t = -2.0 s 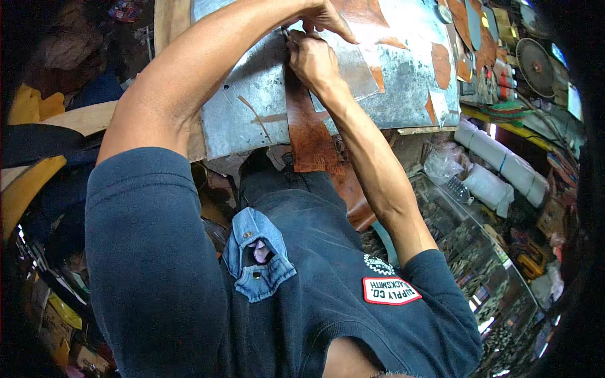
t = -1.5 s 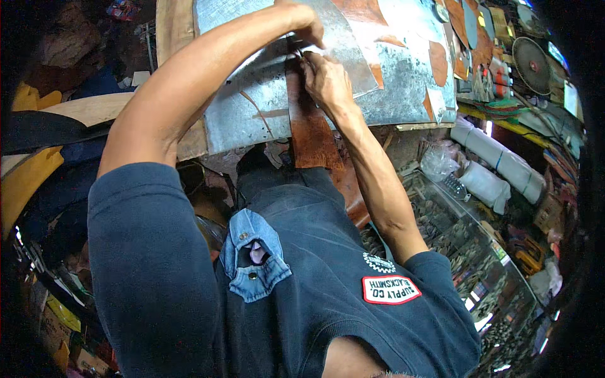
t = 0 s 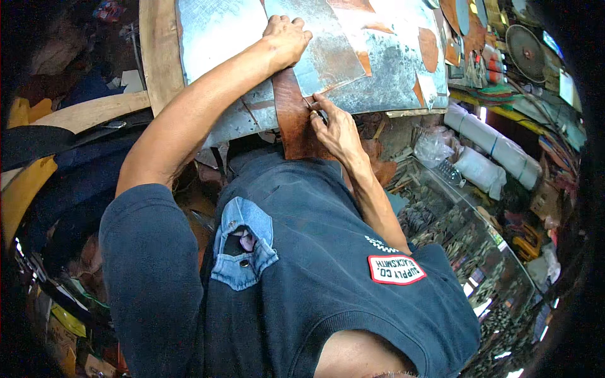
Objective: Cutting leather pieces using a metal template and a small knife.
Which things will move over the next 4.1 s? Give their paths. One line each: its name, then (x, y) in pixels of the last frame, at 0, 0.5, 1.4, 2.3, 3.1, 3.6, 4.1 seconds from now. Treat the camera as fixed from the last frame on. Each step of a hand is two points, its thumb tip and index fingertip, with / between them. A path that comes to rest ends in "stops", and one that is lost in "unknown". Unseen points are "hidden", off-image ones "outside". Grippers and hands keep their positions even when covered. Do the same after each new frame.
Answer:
small metal-handled knife: (313, 107) (311, 97) (339, 84) (357, 78) (368, 63) (264, 4) (264, 10)
left hand: (292, 61)/(302, 37) (297, 85)/(312, 32) (304, 82)/(301, 33) (328, 76)/(311, 28) (332, 79)/(313, 31) (322, 67)/(306, 32) unknown
right hand: (316, 117)/(318, 96) (331, 105)/(315, 96) (358, 84)/(343, 79) (371, 76)/(359, 73) (382, 64)/(368, 62) outside (270, 2)/(260, 6)

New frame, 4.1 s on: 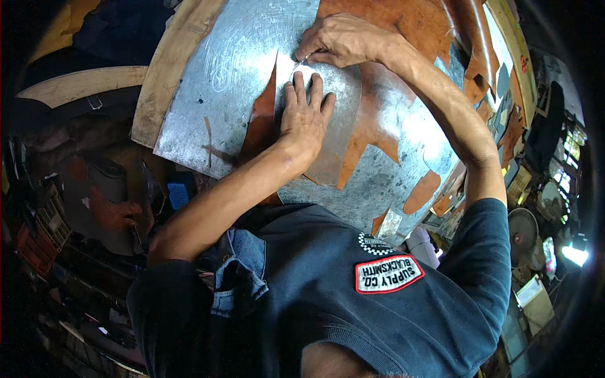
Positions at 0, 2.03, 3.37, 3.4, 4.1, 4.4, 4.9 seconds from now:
small metal-handled knife: (301, 62) (337, 39) (354, 56) (355, 56) (340, 176) (331, 215) (288, 188)
tapered brown leather strip: (261, 128) (261, 128) (261, 128) (261, 128) (261, 128) (261, 128) (257, 150)
right hand: (311, 59)/(301, 55) (347, 37)/(340, 34) (361, 61)/(359, 52) (361, 62)/(359, 53) (342, 180)/(342, 178) (331, 213)/(336, 208) (281, 191)/(292, 177)

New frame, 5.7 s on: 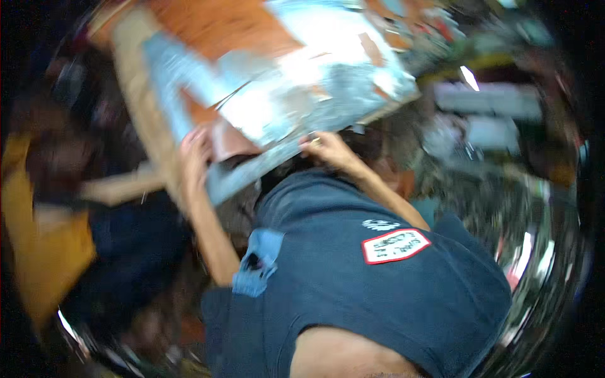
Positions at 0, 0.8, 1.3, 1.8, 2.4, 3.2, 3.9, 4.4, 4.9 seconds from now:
small metal-handled knife: (314, 142) (392, 108) (426, 95) (381, 95) (387, 100) (388, 114) (419, 141) (375, 102) (373, 104)
small flared metal template: (388, 83) (399, 80) (406, 78) (359, 86) stops
tapered brown leather strip: (222, 132) (361, 63) (346, 74) (351, 54) stops
left hand: (202, 132)/(204, 128) (348, 58)/(345, 50) (328, 78)/(321, 76) (353, 106)/(345, 91) (348, 107)/(342, 94) (350, 100)/(347, 88) stops
right hand: (303, 145)/(303, 147) (379, 110)/(381, 93) (415, 90)/(414, 86) (372, 96)/(368, 91) (380, 98)/(375, 94) (384, 120)/(387, 105) (411, 142)/(414, 137) (372, 101)/(370, 92) (371, 104)/(369, 95)

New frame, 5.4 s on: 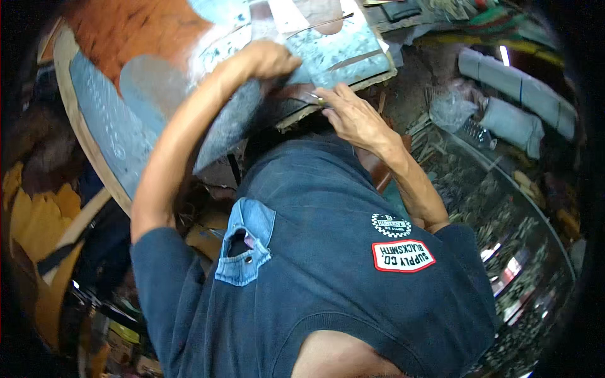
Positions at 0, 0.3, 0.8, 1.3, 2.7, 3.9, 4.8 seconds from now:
small metal-handled knife: (319, 99) (277, 65) (275, 65) (278, 67) (290, 89) (304, 84) (275, 51)
left hand: (292, 65)/(292, 67) (322, 42)/(317, 47) (268, 46)/(298, 54) (270, 56)/(302, 57) (283, 69)/(289, 56) (279, 75)/(290, 67) (307, 83)/(296, 75)
right hand: (325, 110)/(320, 90) (284, 81)/(278, 66) (281, 75)/(274, 58) (285, 77)/(279, 62) (306, 88)/(297, 81) (316, 83)/(304, 79) (286, 44)/(276, 39)

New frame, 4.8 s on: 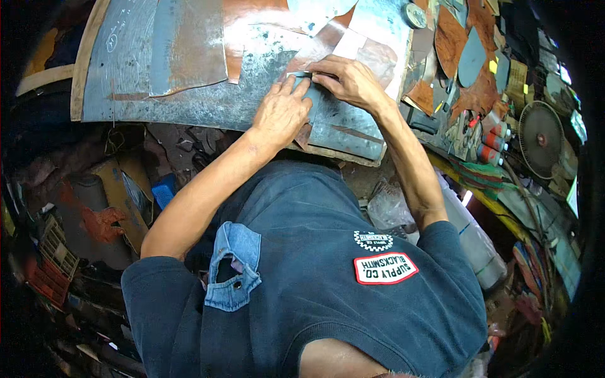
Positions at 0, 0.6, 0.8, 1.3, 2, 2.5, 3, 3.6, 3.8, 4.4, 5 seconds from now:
small metal-handled knife: (305, 74) (298, 73) (299, 73) (311, 72) (335, 64) (328, 79) (325, 83) (311, 130) (307, 139) (330, 109) (368, 142)
small flared metal template: (302, 83) (302, 83) (302, 83) (302, 83) (302, 83) (302, 83) (302, 83) (302, 83) (302, 83) (302, 83) (359, 104)
left hand: (304, 119)/(302, 105) (304, 118)/(301, 103) (304, 120)/(301, 105) (304, 119)/(300, 104) (302, 117)/(305, 96) (300, 115)/(313, 80) (298, 115)/(313, 81) (301, 113)/(311, 82) (303, 113)/(312, 82) (286, 112)/(297, 73) (290, 116)/(297, 74)
right hand: (319, 77)/(315, 65) (311, 76)/(300, 65) (311, 75)/(298, 65) (322, 73)/(312, 65) (343, 65)/(337, 57) (329, 86)/(332, 74) (325, 88)/(328, 77) (312, 133)/(318, 123) (308, 142)/(314, 134) (323, 110)/(334, 105) (364, 117)/(365, 119)

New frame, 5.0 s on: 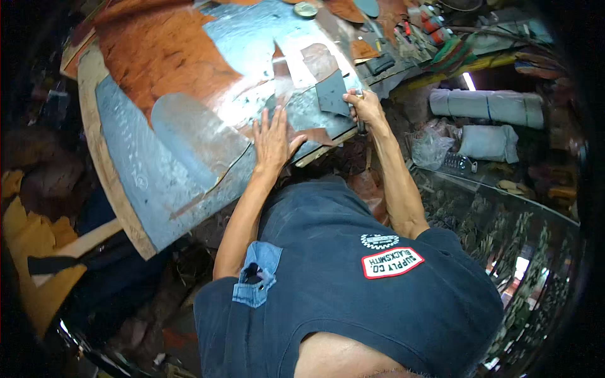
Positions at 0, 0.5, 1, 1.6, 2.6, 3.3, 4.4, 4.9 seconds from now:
small metal-handled knife: (360, 109) (388, 87) (344, 113) (344, 145) (406, 165) (388, 75) (386, 50) (376, 68)
small flared metal template: (333, 94) (372, 63) (359, 51) (359, 51) (359, 51) (359, 51) (369, 38) (362, 39)
stack of cut leather pieces: (363, 50) (363, 50) (363, 50) (363, 50) (363, 50) (363, 50) (361, 42) (355, 41)
left hand: (303, 139)/(283, 111) (292, 142)/(287, 132) (295, 149)/(295, 137) (314, 159)/(310, 130) (322, 127)/(319, 114) (350, 58)/(341, 48) (352, 40)/(336, 37) (352, 41)/(351, 40)
right hand: (342, 97)/(345, 98) (382, 70)/(382, 69) (343, 108)/(341, 109) (334, 145)/(342, 134) (410, 147)/(411, 146) (384, 73)/(384, 70) (377, 41)/(376, 44) (369, 48)/(364, 50)

